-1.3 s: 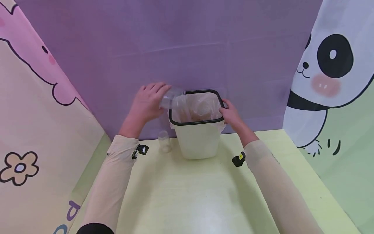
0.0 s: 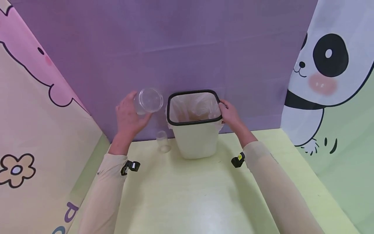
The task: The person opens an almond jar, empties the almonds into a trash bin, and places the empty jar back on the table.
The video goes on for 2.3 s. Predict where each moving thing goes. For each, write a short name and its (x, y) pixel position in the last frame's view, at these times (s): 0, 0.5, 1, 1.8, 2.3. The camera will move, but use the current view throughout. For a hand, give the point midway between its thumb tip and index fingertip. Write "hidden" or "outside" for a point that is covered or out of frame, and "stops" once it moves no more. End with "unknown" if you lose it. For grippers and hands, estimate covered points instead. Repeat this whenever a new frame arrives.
clear plastic almond jar: (148, 101) (138, 111) (139, 125) (142, 140) (145, 147)
left hand: (142, 102) (138, 116) (138, 128) (140, 142) (142, 149)
right hand: (214, 102) (225, 114) (221, 133) (219, 153) (219, 166)

